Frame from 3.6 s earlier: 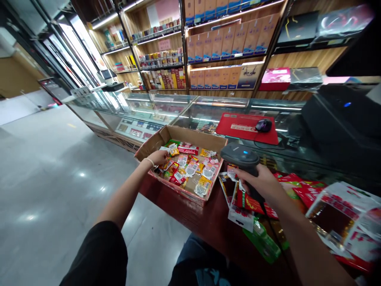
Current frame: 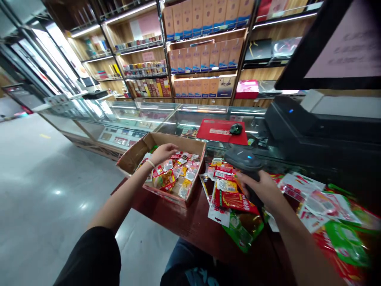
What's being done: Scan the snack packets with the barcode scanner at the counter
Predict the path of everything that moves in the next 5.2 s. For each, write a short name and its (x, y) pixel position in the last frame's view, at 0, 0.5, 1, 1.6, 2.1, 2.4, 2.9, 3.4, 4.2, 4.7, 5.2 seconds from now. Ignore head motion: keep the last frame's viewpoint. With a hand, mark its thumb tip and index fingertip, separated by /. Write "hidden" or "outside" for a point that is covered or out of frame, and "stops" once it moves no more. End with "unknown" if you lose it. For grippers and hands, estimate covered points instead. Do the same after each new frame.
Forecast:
black handheld barcode scanner: (246, 166) (201, 158) (204, 160) (237, 164) (270, 180) (286, 190) (349, 208) (369, 216) (277, 178) (241, 167) (242, 170)
white packet with dark snack: (146, 168) (148, 167) (158, 159) (174, 142) (211, 140) (225, 143) (253, 169) (259, 192) stops
left hand: (178, 151)/(178, 151) (150, 168)/(148, 161) (157, 167)/(154, 153) (170, 134)/(170, 136) (201, 132)/(202, 133) (215, 135)/(216, 135) (250, 156)/(251, 155) (261, 173)/(259, 167) (193, 146)/(191, 144) (167, 167)/(166, 164) (161, 182)/(163, 174)
right hand: (235, 173)/(244, 183) (192, 163)/(200, 168) (195, 166)/(203, 170) (227, 170)/(234, 176) (261, 189)/(266, 185) (276, 198)/(281, 198) (331, 208)/(338, 217) (344, 216)/(351, 225) (262, 183)/(269, 191) (231, 174)/(241, 181) (231, 177)/(242, 186)

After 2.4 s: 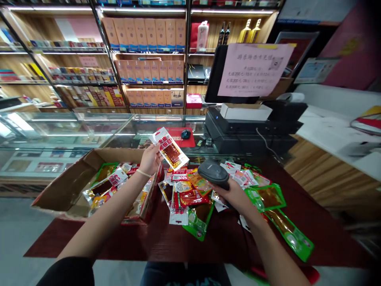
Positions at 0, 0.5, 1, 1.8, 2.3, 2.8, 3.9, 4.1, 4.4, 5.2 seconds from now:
black handheld barcode scanner: (215, 176) (245, 178) (252, 179) (207, 169) (183, 167) (184, 170) (225, 192) (231, 201) (249, 218) (296, 239)
white packet with dark snack: (170, 149) (198, 166) (207, 183) stops
red and orange snack packet: (120, 203) (120, 203) (120, 203) (120, 203) (120, 203) (121, 200) (176, 170) (182, 179) (192, 190) (233, 222)
left hand: (162, 143)/(163, 143) (194, 156)/(195, 155) (204, 168)/(203, 163) (143, 157)/(142, 155) (119, 186)/(118, 183) (114, 206)/(116, 195) (178, 173)/(177, 167) (185, 183)/(184, 177) (194, 194)/(192, 184) (225, 226)/(229, 221)
right hand: (209, 185)/(213, 184) (237, 181)/(243, 186) (243, 184)/(248, 188) (198, 176)/(205, 181) (176, 175)/(185, 179) (176, 178)/(187, 183) (216, 201)/(221, 191) (221, 213)/(226, 211) (238, 229)/(246, 228) (281, 242)/(289, 244)

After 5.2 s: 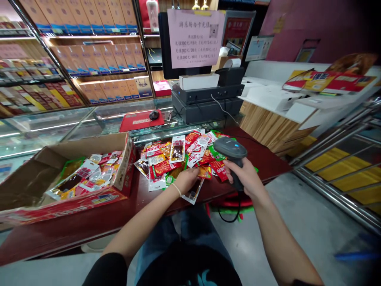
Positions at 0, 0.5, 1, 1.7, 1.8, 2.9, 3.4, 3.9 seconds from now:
black handheld barcode scanner: (233, 155) (199, 148) (139, 142) (142, 141) (144, 140) (192, 157) (230, 156) (248, 158)
red and orange snack packet: (202, 172) (194, 172) (194, 172) (194, 172) (194, 172) (194, 172) (194, 172) hidden
long white packet with dark snack: (73, 181) (73, 181) (72, 181) (66, 157) (55, 152) (141, 145) (184, 154) (212, 167)
left hand: (197, 177)/(201, 173) (150, 158)/(155, 154) (68, 169)/(68, 167) (65, 163)/(63, 165) (61, 156)/(61, 158) (150, 147)/(149, 147) (183, 161)/(182, 159) (203, 174)/(208, 169)
right hand: (223, 160)/(231, 162) (190, 155)/(200, 160) (131, 152)/(143, 150) (133, 150)/(146, 149) (136, 149)/(149, 149) (186, 166)/(191, 167) (221, 160)/(228, 163) (239, 162)/(243, 164)

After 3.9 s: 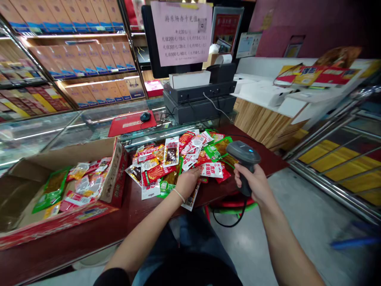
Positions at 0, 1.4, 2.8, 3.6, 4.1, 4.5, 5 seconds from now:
black handheld barcode scanner: (244, 160) (114, 155) (152, 150) (242, 150) (239, 150) (215, 150) (139, 148)
long white packet with dark snack: (208, 170) hidden (197, 176) hidden hidden hidden hidden
long red snack packet: (75, 200) (75, 200) (117, 151) (206, 171) (205, 165) (195, 171) (195, 171)
left hand: (199, 177)/(204, 171) (54, 188)/(58, 185) (111, 159)/(116, 157) (191, 175)/(199, 169) (196, 178)/(203, 172) (164, 163)/(168, 158) (62, 173)/(66, 167)
right hand: (234, 164)/(239, 166) (102, 166)/(119, 163) (142, 164)/(152, 159) (231, 156)/(238, 159) (229, 156)/(235, 157) (204, 157)/(213, 162) (127, 159)/(143, 160)

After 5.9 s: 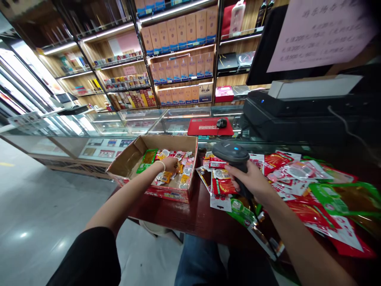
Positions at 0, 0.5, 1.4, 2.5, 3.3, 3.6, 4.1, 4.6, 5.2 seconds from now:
black handheld barcode scanner: (234, 159) (251, 161) (341, 191) outside hidden outside (276, 171) (212, 150) (210, 140)
small yellow and white snack packet: (178, 167) (182, 146) (243, 165) (294, 188) outside (374, 239) (374, 239) hidden hidden
left hand: (178, 172)/(178, 165) (186, 148)/(181, 146) (243, 173)/(243, 159) (301, 185)/(298, 175) outside (339, 186)/(347, 182) (179, 150)/(181, 147) (147, 151)/(146, 149) (151, 165)/(148, 161)
right hand: (224, 165)/(232, 171) (240, 169)/(246, 175) (320, 194)/(328, 207) outside outside outside (261, 177)/(269, 190) (202, 155)/(209, 160) (201, 145)/(206, 148)

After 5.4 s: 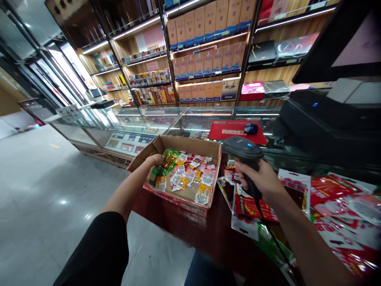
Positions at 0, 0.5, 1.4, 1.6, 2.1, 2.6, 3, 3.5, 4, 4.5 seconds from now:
black handheld barcode scanner: (245, 156) (280, 172) outside outside outside outside outside outside (326, 198) (263, 174)
green snack packet: (167, 162) (171, 142) (270, 189) (281, 201) (285, 203) (302, 201) (321, 195) (333, 199) stops
left hand: (167, 166)/(164, 163) (173, 145)/(171, 145) (249, 172)/(288, 184) (263, 180)/(303, 191) (278, 198)/(300, 200) (310, 193)/(301, 184) (319, 207)/(313, 190) (322, 199)/(325, 192) (204, 167)/(204, 164) (181, 178)/(184, 172)
right hand: (234, 162)/(238, 164) (265, 181)/(268, 186) outside outside outside outside outside outside (304, 204)/(310, 214) (249, 181)/(258, 194)

